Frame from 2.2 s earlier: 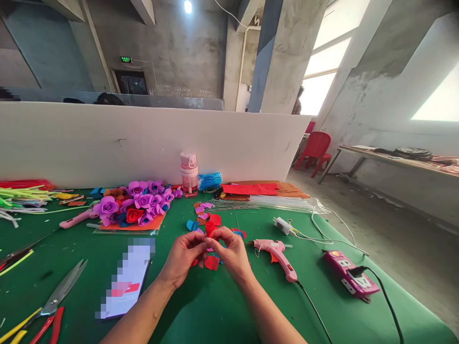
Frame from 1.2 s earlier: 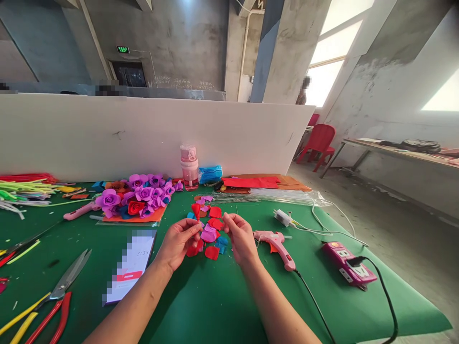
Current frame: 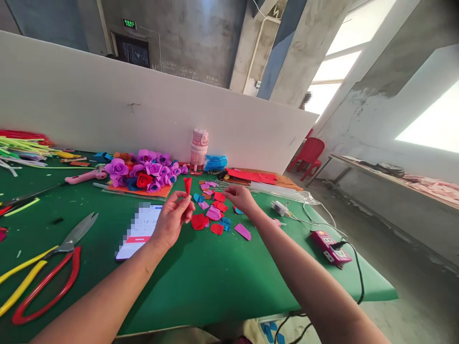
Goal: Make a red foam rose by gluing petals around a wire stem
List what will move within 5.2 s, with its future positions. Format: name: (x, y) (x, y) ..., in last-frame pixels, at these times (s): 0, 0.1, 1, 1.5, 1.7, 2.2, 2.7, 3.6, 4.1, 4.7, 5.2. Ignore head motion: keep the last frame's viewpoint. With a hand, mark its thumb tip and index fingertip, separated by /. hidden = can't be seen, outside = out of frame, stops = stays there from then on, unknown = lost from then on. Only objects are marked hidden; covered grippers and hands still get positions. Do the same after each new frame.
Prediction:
red foam rosebud on wire stem: (188, 185) (189, 186) (199, 194) (198, 192) (198, 192) (199, 193) (200, 194) (197, 193) (197, 192) (199, 194) (200, 195)
rounded red foam petal: (199, 222) (199, 222) (199, 222) (199, 222) (199, 222) (199, 222) (199, 222) (199, 222) (201, 213) (216, 212) (216, 212)
left hand: (194, 199)/(189, 199) (194, 199)/(189, 199) (201, 204)/(196, 207) (200, 204)/(195, 207) (199, 204)/(195, 206) (200, 205)/(195, 207) (200, 205)/(196, 208) (198, 204)/(194, 206) (199, 204)/(194, 206) (200, 205)/(196, 209) (202, 206)/(197, 210)
right hand: (224, 194)/(223, 198) (228, 194)/(227, 197) (222, 192)/(225, 196) (227, 191)/(229, 194) (223, 194)/(223, 197) (214, 214)/(209, 211) (220, 192)/(220, 195) (222, 198)/(224, 198) (196, 229)/(193, 223) (217, 212)/(220, 211) (221, 211)/(221, 215)

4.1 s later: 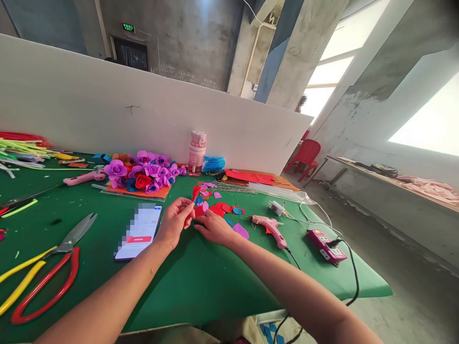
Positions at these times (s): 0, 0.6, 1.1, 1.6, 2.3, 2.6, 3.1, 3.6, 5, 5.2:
red foam rosebud on wire stem: (196, 192) (198, 194) (199, 196) (200, 195) (191, 194) (195, 197) (197, 200) (202, 201) (230, 220) (226, 224)
red foam petal: hidden hidden hidden (220, 203) (202, 211) (204, 213) (203, 217) (207, 221) (226, 241) (222, 245)
long purple foam petal: (242, 231) (242, 231) (242, 231) (242, 231) hidden hidden hidden (240, 229) (230, 200) (230, 200)
blue foam petal: (229, 223) (229, 223) (229, 223) (229, 223) (224, 219) stops
rounded red foam petal: (199, 213) (215, 212) (214, 212) (215, 212) (215, 212) hidden hidden hidden hidden hidden
left hand: (197, 204)/(193, 206) (199, 205)/(195, 209) (200, 206)/(196, 210) (200, 206)/(196, 210) (201, 208)/(194, 213) (203, 210)/(195, 214) (206, 212)/(198, 216) (209, 215)/(200, 218) (226, 237)/(222, 238) (222, 240)/(218, 241)
right hand: (195, 229)/(192, 223) (216, 212)/(218, 212) (220, 211)/(219, 215) (221, 200)/(223, 204) (211, 237)/(210, 240) (215, 217)/(210, 217) (229, 223)/(225, 226) (250, 235)/(249, 238) (224, 242)/(231, 242) (237, 245)/(240, 246)

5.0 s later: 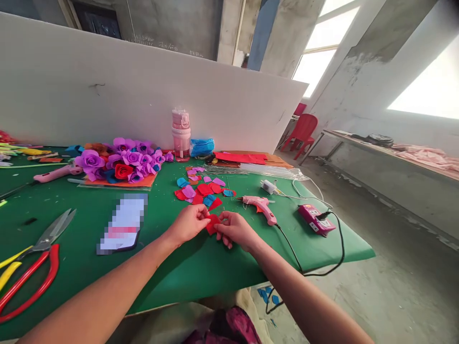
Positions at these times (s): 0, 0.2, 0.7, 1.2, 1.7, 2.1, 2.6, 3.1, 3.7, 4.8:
red foam petal: (212, 225) (208, 229) stops
pink hot glue gun: (260, 204) (260, 204) (258, 203) (245, 220) (229, 227) (228, 227) (227, 227) (226, 227) (225, 227) (231, 224)
left hand: (212, 220)/(208, 222) (208, 224)/(204, 225) (203, 225)/(201, 227) (199, 228)/(202, 228) stops
right hand: (209, 226)/(217, 224) (222, 227)/(226, 228) (264, 212)/(267, 212) (248, 225)/(249, 236) (232, 236)/(233, 245) (231, 237)/(235, 247) (230, 236)/(235, 246) (230, 236)/(237, 247) (228, 236)/(239, 246) (235, 232)/(235, 239)

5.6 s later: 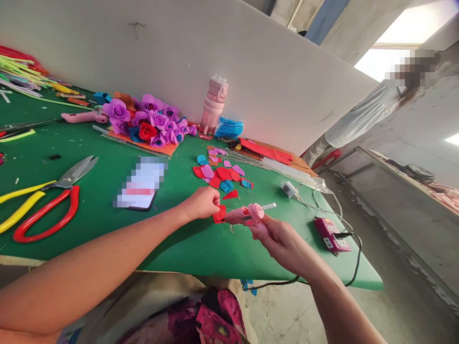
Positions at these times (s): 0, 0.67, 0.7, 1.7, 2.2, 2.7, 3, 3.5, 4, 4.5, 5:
red foam rosebud on wire stem: (231, 195) (231, 195) (231, 195) (231, 196) (230, 196) (231, 196) (231, 196) (230, 194) (225, 177) (225, 169) (217, 147)
red foam petal: (219, 214) (219, 214) (219, 214) (219, 214) (219, 215) (219, 214) (219, 214) (221, 213) (224, 195) (224, 189) (214, 167)
pink hot glue gun: (248, 216) (249, 215) (250, 216) (251, 216) (257, 214) (250, 215) (250, 215) (269, 212) (274, 207) stops
left hand: (213, 209)/(217, 211) (214, 209)/(216, 211) (214, 210)/(216, 211) (214, 209)/(215, 211) (212, 209)/(215, 211) (213, 209)/(215, 210) (213, 210)/(215, 211) (215, 208)/(216, 210) (226, 195)/(217, 190) (225, 183)/(215, 181) (215, 162)/(209, 165)
right hand: (252, 226)/(255, 237) (252, 226)/(256, 237) (252, 226)/(257, 237) (253, 225)/(253, 235) (258, 225)/(261, 236) (253, 225)/(262, 237) (253, 225)/(262, 237) (273, 217)/(267, 229) (280, 208)/(277, 214) (274, 183)/(273, 186) (235, 152)/(219, 164)

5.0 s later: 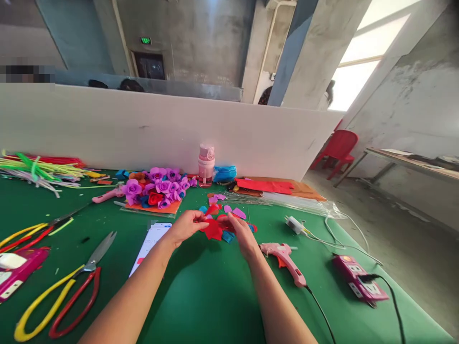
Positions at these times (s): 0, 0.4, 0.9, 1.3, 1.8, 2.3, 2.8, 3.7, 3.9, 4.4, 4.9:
red foam rosebud on wire stem: (212, 210) (213, 217) (217, 208) (221, 209) (225, 213) stops
red foam petal: (213, 229) (214, 235) (234, 214) (230, 216) (231, 215) (229, 214) (225, 213) stops
left hand: (213, 226)/(209, 228) (216, 229)/(209, 233) (217, 219)/(213, 223) (222, 223)/(218, 226) (226, 227)/(222, 227) stops
right hand: (228, 214)/(218, 224) (217, 231)/(215, 239) (237, 212)/(233, 219) (234, 214)/(230, 220) (235, 215)/(231, 224) (234, 213)/(227, 221) (232, 213)/(223, 220) stops

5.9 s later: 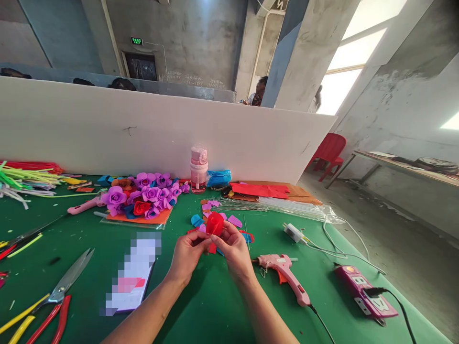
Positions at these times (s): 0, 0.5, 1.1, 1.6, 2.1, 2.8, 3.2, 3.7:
red foam rosebud on wire stem: (214, 225) (219, 223) (211, 227) (211, 226) (213, 226) (206, 220) stops
red foam petal: (216, 226) (220, 224) (213, 227) (213, 227) (213, 227) (208, 221) stops
left hand: (215, 237)/(213, 242) (209, 232)/(209, 230) (209, 232)/(211, 228) (209, 231)/(210, 228) (210, 234)/(211, 236) (205, 231)/(206, 230) stops
right hand: (212, 236)/(214, 221) (214, 234)/(217, 221) (209, 237)/(212, 226) (209, 237)/(213, 223) (208, 237)/(213, 224) (207, 238)/(210, 232) (205, 239)/(207, 239) (205, 238)/(206, 240)

